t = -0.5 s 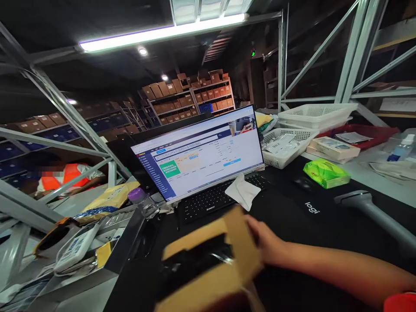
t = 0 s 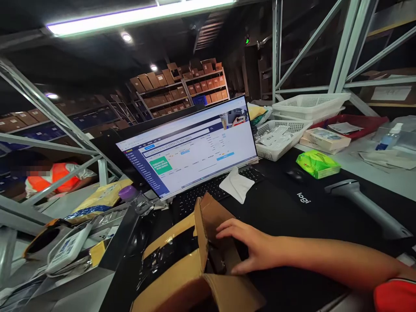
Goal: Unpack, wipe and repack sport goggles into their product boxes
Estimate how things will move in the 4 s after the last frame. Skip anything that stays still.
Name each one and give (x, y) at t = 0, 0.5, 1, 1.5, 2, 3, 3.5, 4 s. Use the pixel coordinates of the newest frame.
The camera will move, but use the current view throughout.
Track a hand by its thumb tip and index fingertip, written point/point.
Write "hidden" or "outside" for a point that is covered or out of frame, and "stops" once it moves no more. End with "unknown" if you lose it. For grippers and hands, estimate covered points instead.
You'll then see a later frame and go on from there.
brown cardboard shipping box: (191, 276) (177, 293) (168, 301) (181, 292) (167, 292) (164, 291) (180, 310) (183, 304)
silver box sleeve with goggle print: hidden (167, 285) (169, 282) (181, 277) (168, 283) (166, 285) (166, 290) (164, 294)
right hand: (234, 278)/(216, 241) outside/(177, 288) outside outside outside outside (193, 310)/(174, 260) outside/(177, 264)

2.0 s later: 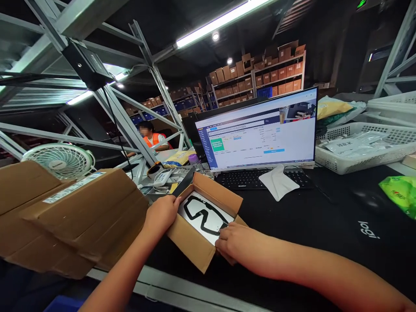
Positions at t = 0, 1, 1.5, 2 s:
brown cardboard shipping box: (203, 221) (201, 220) (208, 231) (211, 231)
left hand: (182, 201)/(174, 205) (184, 199)/(179, 199) (181, 211)/(183, 201) (205, 256)/(207, 231)
right hand: (224, 262)/(224, 255) (221, 251)/(221, 254) (215, 238)/(211, 205) (213, 243)/(212, 208)

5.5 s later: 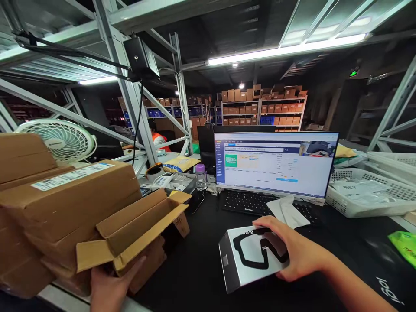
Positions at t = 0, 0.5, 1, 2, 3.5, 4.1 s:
silver box sleeve with goggle print: (254, 256) (259, 255) (258, 263) (247, 257) (247, 253) (213, 230)
right hand: (284, 273)/(256, 225) (291, 275)/(258, 229) (274, 275)/(255, 221) (286, 284)/(263, 233) (293, 242)/(303, 254) (336, 272)/(338, 275)

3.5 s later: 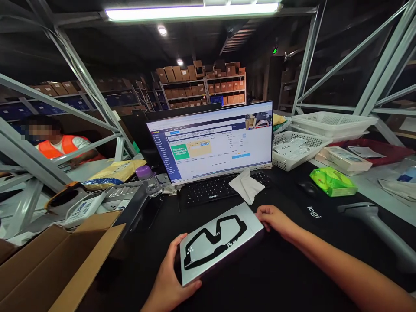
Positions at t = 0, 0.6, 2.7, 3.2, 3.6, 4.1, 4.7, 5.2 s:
silver box sleeve with goggle print: (218, 244) (174, 242) (144, 236) (146, 236) (146, 242) stops
silver inner box tray: (255, 222) (252, 220) hidden (238, 287) (247, 281) (238, 279) (247, 271) (221, 228)
white paper cards and tags: hidden hidden (245, 225) (245, 225) (235, 220) (230, 279) (236, 280) (221, 230)
black zippered goggle case: hidden hidden (225, 252) (225, 252) (225, 252) (225, 252) (225, 252) (253, 207)
left hand: (201, 275)/(185, 236) (154, 258)/(130, 230) (156, 237)/(131, 235) (157, 239)/(128, 236) outside/(225, 295) outside/(210, 291) (221, 306)/(214, 287) (210, 247)/(208, 237)
right hand: (254, 215)/(264, 221) (287, 221)/(288, 223) unknown

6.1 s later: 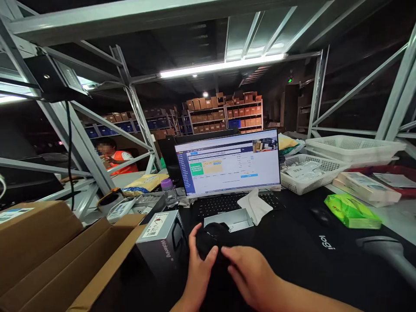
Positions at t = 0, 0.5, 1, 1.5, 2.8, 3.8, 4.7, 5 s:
black zippered goggle case: (216, 243) (218, 247) (220, 255) (218, 259) (233, 273) (230, 294) (225, 273) (225, 273)
grey drawstring pouch: hidden hidden hidden hidden (230, 274) (221, 258) (222, 236) (215, 244)
left hand: (214, 243)/(200, 226) (217, 255)/(215, 242) (213, 258)/(212, 240) (194, 255)/(196, 249) outside/(231, 311) (210, 311)/(223, 293) (219, 268)/(207, 245) (210, 252)/(211, 240)
right hand: (233, 269)/(220, 253) (238, 254)/(228, 258) (235, 278)/(234, 291) (254, 281)/(257, 290) (253, 283)/(245, 291) (243, 264)/(234, 241) (243, 233)/(224, 223) (230, 249)/(212, 222)

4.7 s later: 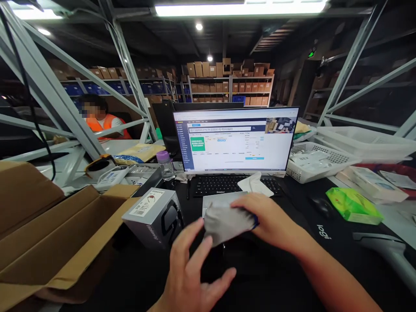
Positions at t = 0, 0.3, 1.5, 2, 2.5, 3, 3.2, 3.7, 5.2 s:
grey drawstring pouch: (228, 223) (218, 229) (210, 239) (212, 232) (211, 237) (217, 233) (220, 238) (209, 236) (212, 208)
left hand: (223, 256)/(213, 235) (210, 234)/(212, 222) (210, 248)/(222, 245) (216, 248)/(215, 244) (213, 253)/(218, 257) (205, 246)/(217, 248) (219, 252)/(211, 214) (207, 238)/(208, 227) (197, 215)/(194, 220)
right hand: (250, 220)/(231, 209) (235, 235)/(218, 207) (222, 238)/(214, 236) (228, 217)/(225, 211) (226, 225)/(224, 225) (238, 222)/(226, 236) (236, 221)/(223, 230) (216, 241)/(217, 237) (271, 179)/(267, 180)

